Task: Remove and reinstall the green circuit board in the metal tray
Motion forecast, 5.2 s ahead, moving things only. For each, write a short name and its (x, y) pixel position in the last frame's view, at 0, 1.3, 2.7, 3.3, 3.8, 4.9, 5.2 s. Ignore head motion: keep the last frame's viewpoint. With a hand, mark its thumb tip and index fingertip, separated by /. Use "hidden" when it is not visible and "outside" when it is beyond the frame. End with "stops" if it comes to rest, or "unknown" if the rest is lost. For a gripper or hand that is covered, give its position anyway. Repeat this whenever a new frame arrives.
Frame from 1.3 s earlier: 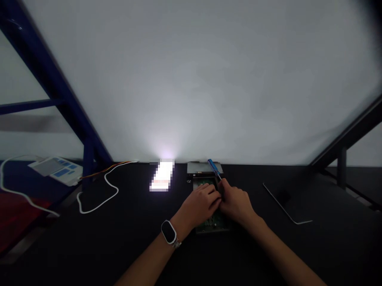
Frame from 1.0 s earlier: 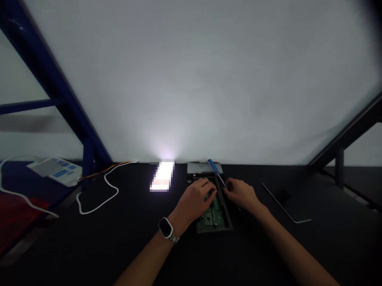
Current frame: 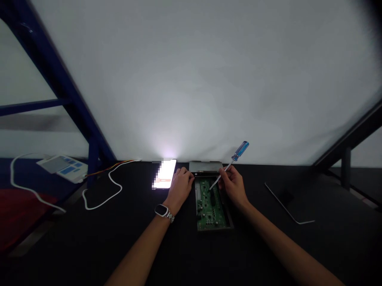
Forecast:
blue-handled screwdriver: (230, 164) (233, 167) (227, 162) (209, 149) (207, 152) stops
left hand: (193, 177)/(194, 179) (202, 188)/(202, 186) (201, 185)/(204, 186) (203, 174)/(203, 173) (203, 175)/(203, 175) (207, 172)/(202, 172) (205, 172)/(204, 173)
right hand: (221, 170)/(222, 173) (220, 171)/(219, 174) (212, 171)/(212, 176) (202, 159)/(204, 163) (201, 162)/(202, 165) (201, 160)/(206, 164) (202, 162)/(200, 160)

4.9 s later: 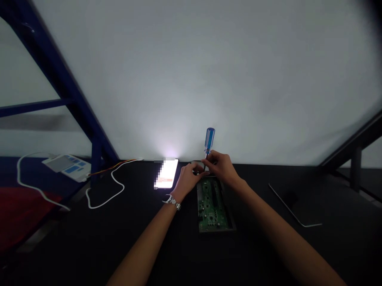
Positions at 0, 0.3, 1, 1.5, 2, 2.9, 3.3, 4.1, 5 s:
left hand: (209, 172)/(204, 172) (207, 172)/(206, 173) (207, 172)/(207, 172) (207, 174)/(204, 172) (205, 174)/(207, 170) (206, 173)/(206, 172) (200, 177)/(203, 178) (231, 204)/(231, 197) (239, 218)/(238, 212)
right hand: (203, 160)/(208, 164) (204, 162)/(202, 160) (203, 162)/(203, 162) (202, 161)/(211, 164) (205, 162)/(201, 161) (206, 156)/(203, 152) (205, 157)/(207, 153) (206, 159)/(205, 164) (202, 159)/(200, 169)

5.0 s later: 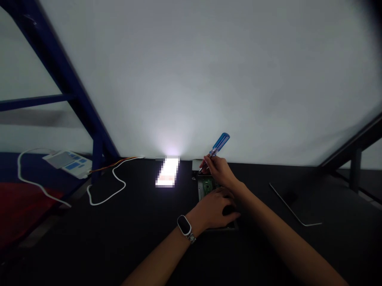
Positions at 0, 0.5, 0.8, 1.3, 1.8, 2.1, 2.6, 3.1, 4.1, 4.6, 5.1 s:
blue-handled screwdriver: (213, 153) (218, 152) (228, 160) (240, 170) (240, 171) (241, 170) (258, 165) (256, 166) (218, 151) stops
left hand: (241, 216)/(239, 211) (214, 185)/(212, 187) (200, 187)/(198, 183) (204, 190)/(203, 190) (203, 190)/(207, 183) (203, 191)/(209, 184) (214, 187)/(216, 180) (214, 177)/(219, 179) (209, 177)/(211, 173) stops
right hand: (204, 158)/(202, 167) (211, 156)/(207, 166) (223, 159)/(216, 168) (235, 169)/(226, 174) (232, 171)/(222, 177) (229, 172)/(221, 179) (249, 163)/(241, 170) (249, 163)/(241, 171) (212, 153)/(211, 164) stops

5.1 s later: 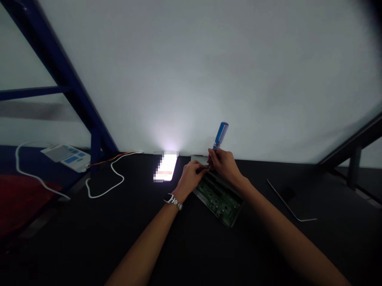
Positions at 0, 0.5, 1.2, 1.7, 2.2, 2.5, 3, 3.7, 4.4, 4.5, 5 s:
blue-handled screwdriver: (216, 147) (214, 146) (212, 146) (212, 146) (213, 147) (211, 147) (212, 147) (214, 147) (212, 148) (211, 149) (254, 158)
left hand: (208, 170)/(209, 169) (207, 170)/(208, 168) (208, 167)/(210, 166) (209, 167)/(210, 168) (211, 169)/(209, 167) (209, 168)/(211, 167) (210, 166)/(210, 167) (204, 173)/(202, 172) (197, 176)/(197, 180) (195, 178)/(196, 182) (194, 193)/(193, 187)
right hand: (209, 150)/(209, 161) (210, 157)/(205, 155) (208, 156)/(204, 153) (205, 155)/(212, 159) (206, 155)/(213, 159) (208, 157)/(204, 156) (207, 155)/(214, 160) (210, 151)/(213, 150) (207, 155)/(211, 154) (205, 157)/(206, 160) (250, 157)/(244, 161)

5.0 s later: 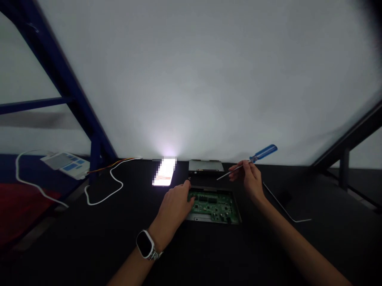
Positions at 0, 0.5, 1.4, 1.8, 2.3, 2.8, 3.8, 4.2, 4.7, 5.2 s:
blue-handled screwdriver: (249, 161) (251, 170) (214, 158) (226, 158) (239, 169) (239, 168) (217, 148) (205, 150) stops
left hand: (193, 197)/(192, 191) (208, 190)/(210, 184) (213, 202)/(217, 202) (211, 194)/(213, 194) (205, 182)/(204, 183) (201, 185)/(203, 175) (202, 177)/(203, 169) (202, 172)/(202, 172) (202, 172)/(203, 173) (206, 173)/(201, 172)
right hand: (245, 160)/(240, 164) (248, 166)/(244, 170) (209, 157)/(204, 165) (221, 157)/(217, 163) (235, 167)/(229, 171) (233, 166)/(227, 170) (207, 153)/(207, 163) (198, 155)/(201, 165) (198, 159)/(198, 164) (200, 160)/(205, 165)

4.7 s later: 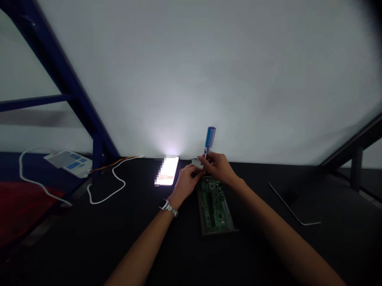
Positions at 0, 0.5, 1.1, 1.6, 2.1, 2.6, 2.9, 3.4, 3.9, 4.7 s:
blue-handled screwdriver: (207, 151) (208, 151) (210, 151) (209, 150) (209, 150) (209, 151) (210, 152) (209, 152) (216, 146) (224, 156)
left hand: (204, 172)/(205, 173) (208, 172)/(203, 171) (208, 174)/(207, 171) (206, 170)/(208, 170) (207, 171)/(205, 172) (207, 172)/(208, 169) (207, 171)/(206, 172) (205, 175)/(204, 171) (223, 202)/(211, 211) (210, 186)/(208, 188)
right hand: (200, 159)/(201, 163) (202, 160)/(208, 164) (204, 160)/(205, 161) (204, 160)/(200, 156) (201, 159)/(211, 163) (204, 161)/(203, 162) (202, 160)/(208, 164) (204, 161)/(203, 164) (209, 153)/(206, 158) (219, 157)/(213, 164)

